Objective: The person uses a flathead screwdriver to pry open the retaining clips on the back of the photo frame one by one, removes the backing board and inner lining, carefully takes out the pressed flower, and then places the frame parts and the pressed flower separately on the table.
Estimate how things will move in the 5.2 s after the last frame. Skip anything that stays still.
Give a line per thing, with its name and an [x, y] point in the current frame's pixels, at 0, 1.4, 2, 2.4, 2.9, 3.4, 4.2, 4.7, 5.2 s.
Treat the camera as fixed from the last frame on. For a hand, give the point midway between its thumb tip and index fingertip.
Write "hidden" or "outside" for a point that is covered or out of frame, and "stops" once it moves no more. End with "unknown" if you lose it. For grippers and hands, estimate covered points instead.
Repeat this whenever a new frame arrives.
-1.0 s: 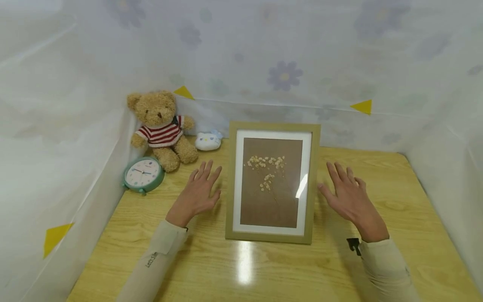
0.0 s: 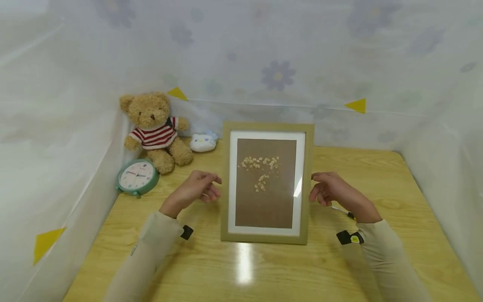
wooden photo frame: [266, 183] [267, 185] [271, 176] [275, 189] [272, 207] [267, 211] stops
left hand: [222, 179] [223, 188] [224, 179] [228, 185] [229, 196] [234, 196] [230, 206] [235, 201] [230, 217]
right hand: [313, 179] [313, 192] [317, 181] [319, 180] [313, 191] [304, 205] [304, 206] [322, 197] [359, 218]

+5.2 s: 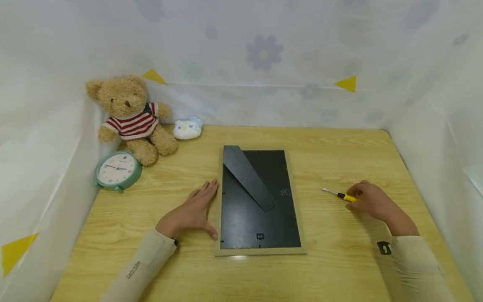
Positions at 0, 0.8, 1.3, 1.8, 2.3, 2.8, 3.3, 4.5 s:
yellow-handled flathead screwdriver: [346, 197] [277, 185] [253, 189] [246, 189] [244, 189] [243, 188] [242, 187] hidden
right hand: [348, 201] [283, 188] [259, 191] [252, 190] [249, 190] [249, 190] [248, 190] [231, 186]

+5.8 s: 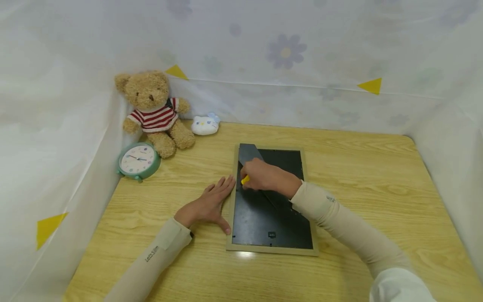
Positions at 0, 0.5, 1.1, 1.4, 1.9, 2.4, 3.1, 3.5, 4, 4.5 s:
yellow-handled flathead screwdriver: [245, 180] [240, 180] [227, 178] [236, 179] [260, 189] [262, 216] [261, 227] stops
right hand: [243, 185] [238, 184] [232, 182] [236, 183] [260, 192] [266, 218] [265, 231] stops

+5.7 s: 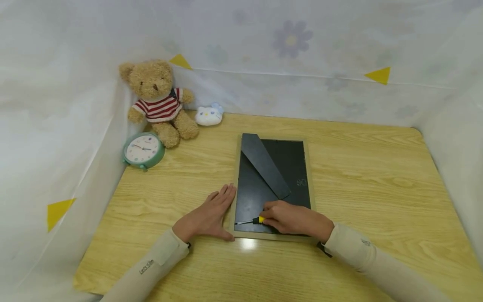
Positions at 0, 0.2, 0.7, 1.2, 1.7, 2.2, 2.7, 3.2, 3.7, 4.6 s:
yellow-handled flathead screwdriver: [261, 220] [261, 220] [259, 220] [259, 222] [251, 221] hidden hidden hidden [250, 214] [296, 202]
right hand: [266, 224] [265, 225] [263, 225] [263, 228] [256, 226] [239, 229] [230, 225] [230, 225] [244, 220] [297, 206]

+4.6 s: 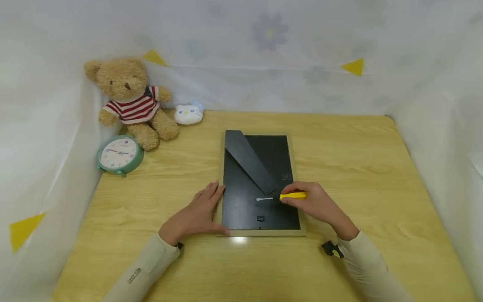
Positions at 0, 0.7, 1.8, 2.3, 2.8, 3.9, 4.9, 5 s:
yellow-handled flathead screwdriver: [283, 196] [283, 207] [264, 194] [262, 197] [261, 197] [259, 198] [261, 201] [261, 202]
right hand: [284, 200] [282, 210] [262, 184] [260, 184] [259, 186] [257, 189] stops

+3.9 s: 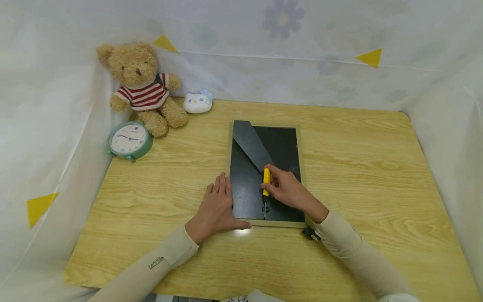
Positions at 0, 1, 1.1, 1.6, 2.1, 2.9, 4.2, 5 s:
yellow-handled flathead screwdriver: [266, 190] [268, 193] [268, 194] [267, 201] [269, 209] [270, 220] [314, 169] [306, 185]
right hand: [264, 181] [265, 183] [265, 184] [265, 199] [267, 209] [269, 221] [319, 156] [310, 171]

